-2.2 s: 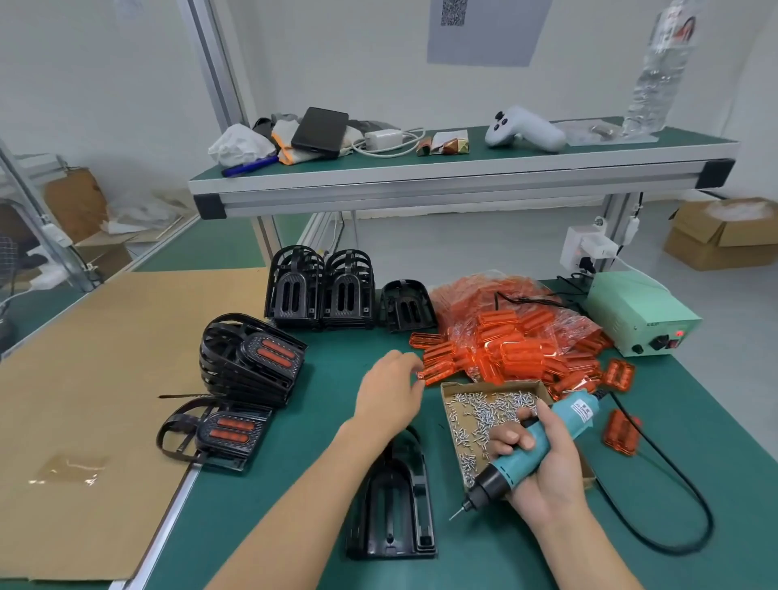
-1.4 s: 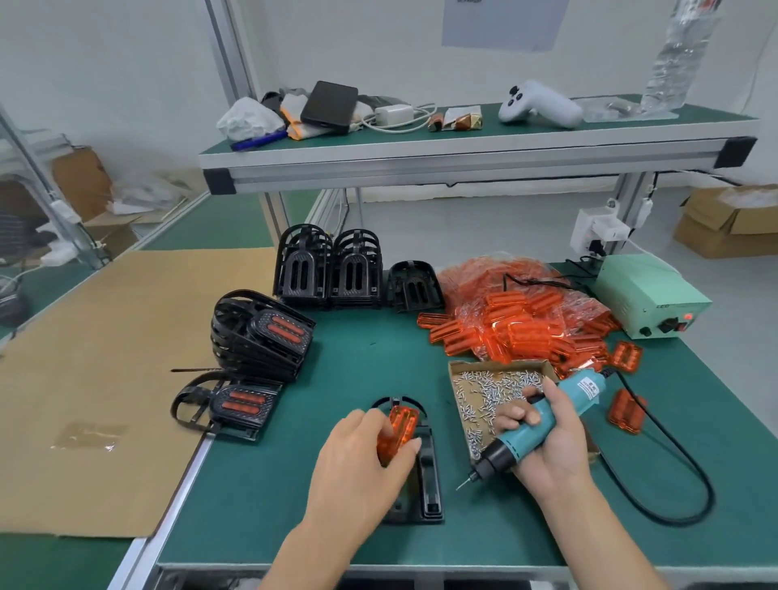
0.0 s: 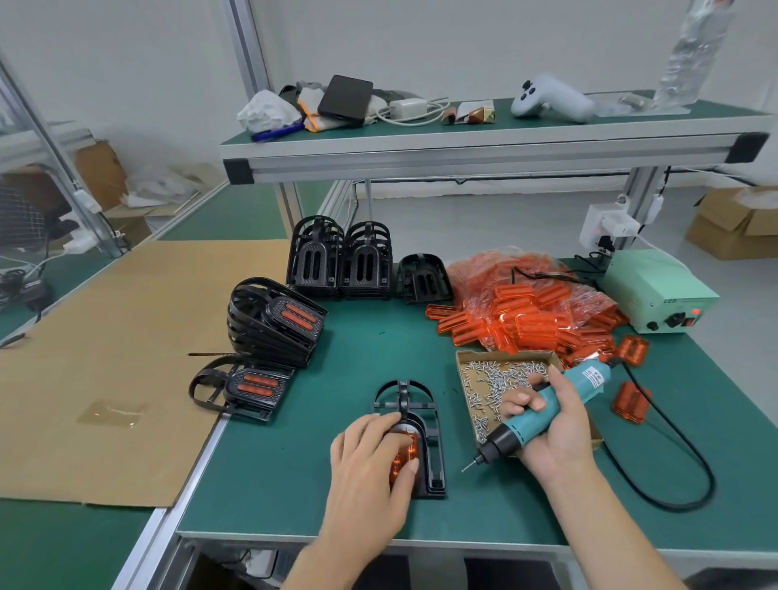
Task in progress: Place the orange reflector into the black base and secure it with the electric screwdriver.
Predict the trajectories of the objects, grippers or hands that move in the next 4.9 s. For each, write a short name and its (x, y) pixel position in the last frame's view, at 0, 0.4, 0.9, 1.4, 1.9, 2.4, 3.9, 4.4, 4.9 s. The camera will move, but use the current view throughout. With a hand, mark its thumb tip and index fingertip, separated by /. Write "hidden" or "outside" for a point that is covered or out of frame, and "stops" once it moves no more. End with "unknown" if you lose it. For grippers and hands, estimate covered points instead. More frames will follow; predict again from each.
teal electric screwdriver: (545, 411) (544, 410) (544, 409) (544, 410) (546, 411) (543, 412) (545, 406) (540, 390) (538, 385)
black plastic base: (413, 440) (413, 440) (413, 433) (429, 428) (422, 430) stops
orange reflector: (404, 457) (404, 456) (407, 449) (423, 445) (420, 455) stops
small silver screw: hidden hidden hidden hidden hidden hidden hidden (421, 420) (434, 430)
left hand: (414, 463)/(412, 450) (409, 477)/(416, 444) (416, 473)/(420, 443) (432, 464)/(433, 439) (487, 387)/(485, 377) (477, 395)/(476, 391) (425, 419)/(427, 423) (413, 427)/(423, 418) (425, 424)/(430, 441)
right hand: (541, 365)/(533, 381) (541, 365)/(533, 382) (542, 365)/(534, 381) (542, 366)/(534, 381) (545, 364)/(536, 380) (543, 366)/(534, 382) (547, 359)/(538, 374) (543, 344)/(533, 361) (542, 339)/(534, 358)

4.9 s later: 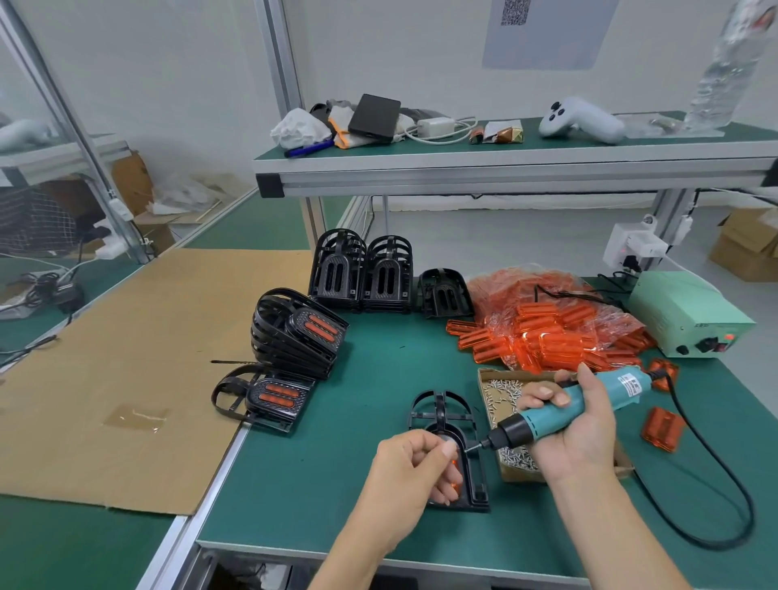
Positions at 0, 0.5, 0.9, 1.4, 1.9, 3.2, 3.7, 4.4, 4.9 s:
teal electric screwdriver: (566, 408) (560, 405) (553, 407) (534, 373) (516, 359) (548, 369) (544, 367) (529, 359) (496, 366)
small silver screw: (458, 450) (464, 455) (464, 462) hidden hidden (447, 422) (449, 422) (447, 429) (450, 441)
left hand: (449, 443)/(454, 461) (464, 457)/(461, 473) (468, 466)/(449, 474) (457, 443)/(436, 441) (441, 433)/(430, 438) (442, 431)/(441, 429) (442, 427)/(444, 426) (443, 433)/(447, 429) (448, 442)/(444, 440)
right hand: (571, 361)/(563, 380) (563, 359)/(554, 377) (549, 360)/(541, 380) (503, 340)/(505, 358) (491, 325)/(496, 342) (536, 330)/(527, 347) (532, 327)/(524, 345) (501, 326)/(504, 342) (466, 342)/(466, 357)

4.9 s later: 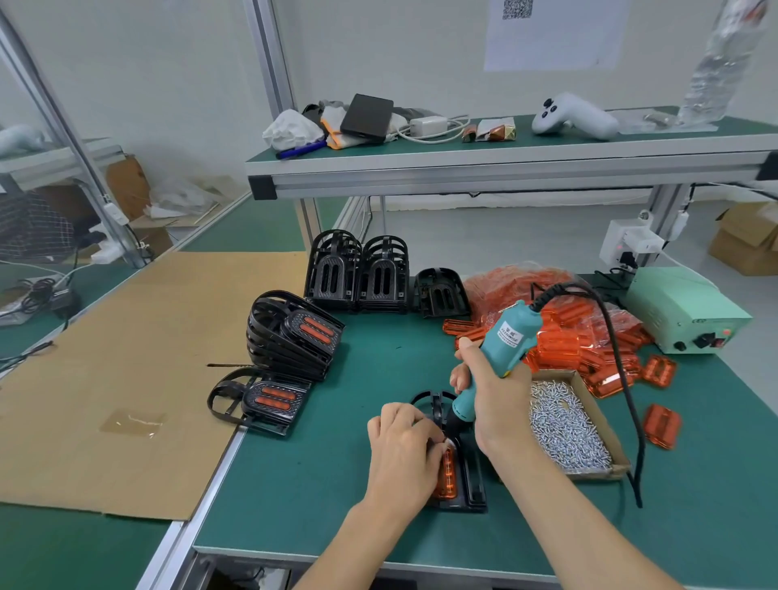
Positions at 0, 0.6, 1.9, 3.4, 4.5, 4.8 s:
teal electric screwdriver: (491, 366) (468, 361) (447, 363) (609, 428) (603, 433) (601, 435)
left hand: (445, 443)/(441, 441) (440, 444)/(437, 443) (442, 449)/(436, 444) (485, 426)/(481, 431) (523, 424)/(509, 427) (515, 417)/(515, 423)
right hand: (460, 342)/(461, 357) (436, 343)/(440, 363) (413, 354)/(424, 376) (606, 385)/(601, 401) (598, 390)/(594, 406) (599, 391)/(593, 407)

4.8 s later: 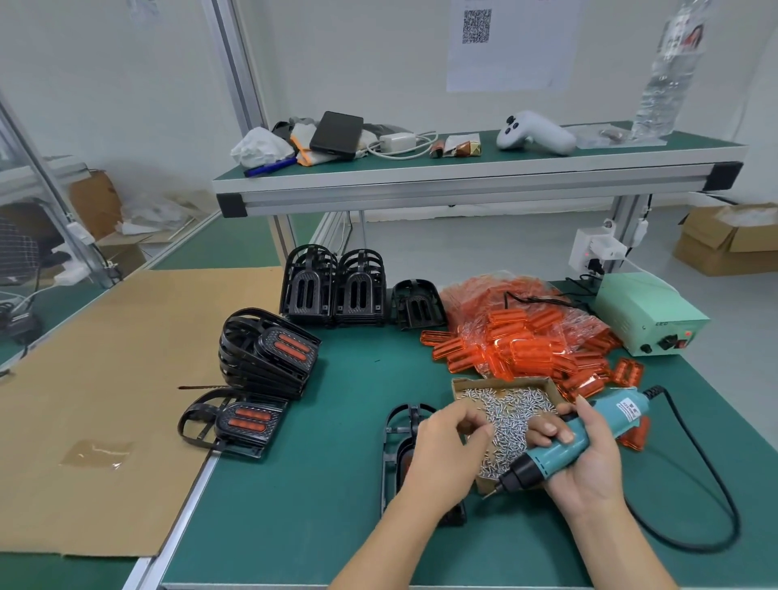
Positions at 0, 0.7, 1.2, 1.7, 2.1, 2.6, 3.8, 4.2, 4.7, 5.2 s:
teal electric screwdriver: (574, 440) (578, 438) (573, 440) (571, 441) (556, 431) (477, 394) (424, 410) (426, 415) (427, 413) (451, 416)
small silver screw: hidden (478, 481) (476, 480) (474, 480) (462, 472) hidden (424, 500) (424, 503) (424, 500) hidden
left hand: (490, 427)/(491, 433) (474, 480)/(478, 489) (473, 478)/(477, 488) (468, 478)/(474, 483) (455, 468)/(461, 488) (432, 497)/(431, 488) (424, 505)/(419, 502) stops
right hand: (570, 397)/(565, 413) (580, 396)/(572, 410) (575, 398)/(566, 412) (576, 398)/(567, 413) (562, 386)/(551, 401) (437, 371)/(447, 384) (384, 400)/(400, 428) (386, 408)/(406, 440) (387, 409)/(404, 432) (411, 407)/(421, 419)

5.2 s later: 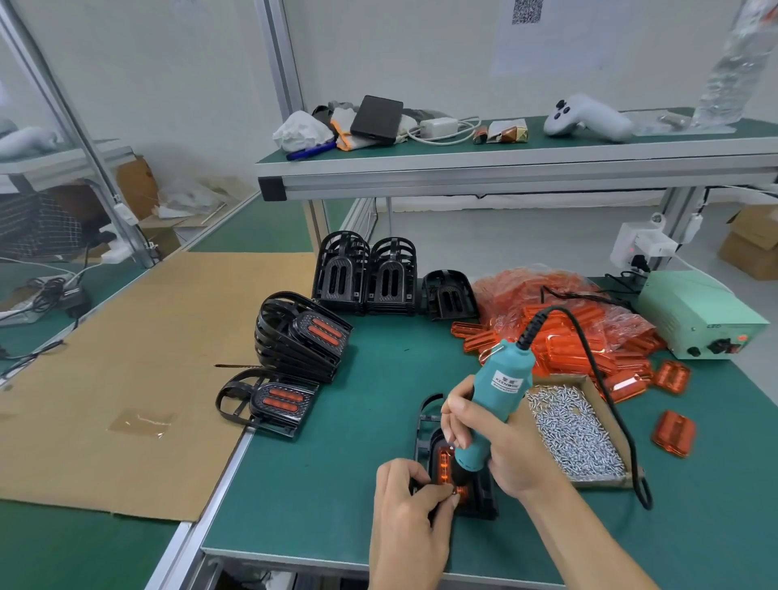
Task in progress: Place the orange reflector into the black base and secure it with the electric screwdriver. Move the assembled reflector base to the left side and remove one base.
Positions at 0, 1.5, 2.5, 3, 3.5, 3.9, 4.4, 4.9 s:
teal electric screwdriver: (490, 408) (582, 440) stops
black plastic base: (455, 462) (456, 454) (377, 457) (291, 419) (265, 392) stops
orange reflector: (450, 476) (456, 468) (378, 472) (308, 423) (277, 393) (279, 392) stops
left hand: (458, 497)/(451, 492) (523, 531)/(456, 486) (343, 455)/(323, 469) (283, 452)/(260, 441) (254, 421)/(239, 422) (256, 420)/(231, 414) (259, 415)/(210, 402) (248, 394)/(217, 389)
right hand: (450, 396)/(459, 409) (580, 393)/(572, 408) (580, 394)/(572, 409) (570, 389)/(563, 404) (567, 383)/(554, 400) (573, 387)/(561, 403) (577, 390)/(566, 406) (578, 391)/(568, 406)

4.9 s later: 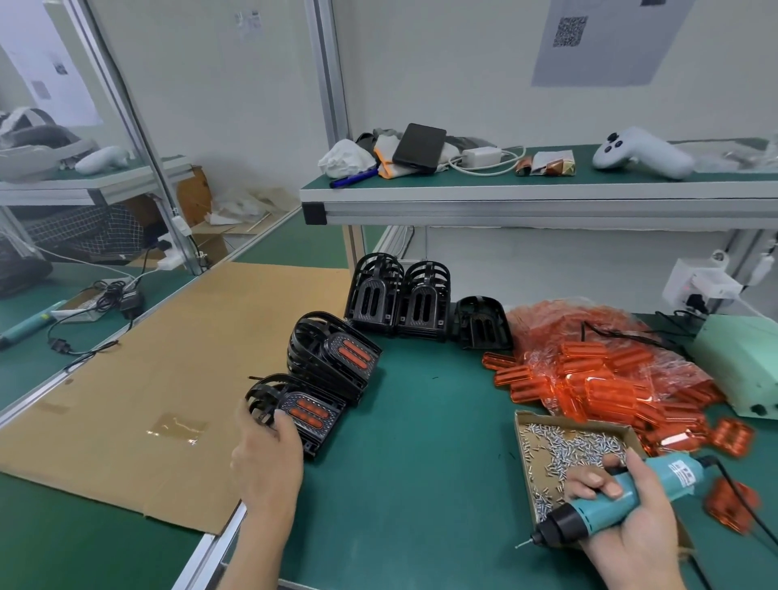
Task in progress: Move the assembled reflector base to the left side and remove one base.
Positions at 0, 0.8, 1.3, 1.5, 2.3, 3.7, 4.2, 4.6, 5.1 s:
teal electric screwdriver: (619, 500) (622, 492) (627, 487) (626, 490) (615, 502) stops
black plastic base: (481, 322) (481, 322) (481, 320) (483, 319) (451, 472) (478, 492) stops
orange reflector: hidden hidden hidden hidden hidden hidden (472, 462) (468, 511) (471, 514)
left hand: (276, 413)/(248, 405) (522, 346)/(502, 333) (506, 354)/(495, 338) (503, 344)/(502, 325) (449, 502)/(437, 472) (563, 404)/(551, 405) (463, 464)/(457, 475) (462, 507)/(455, 480) (464, 505)/(464, 491)

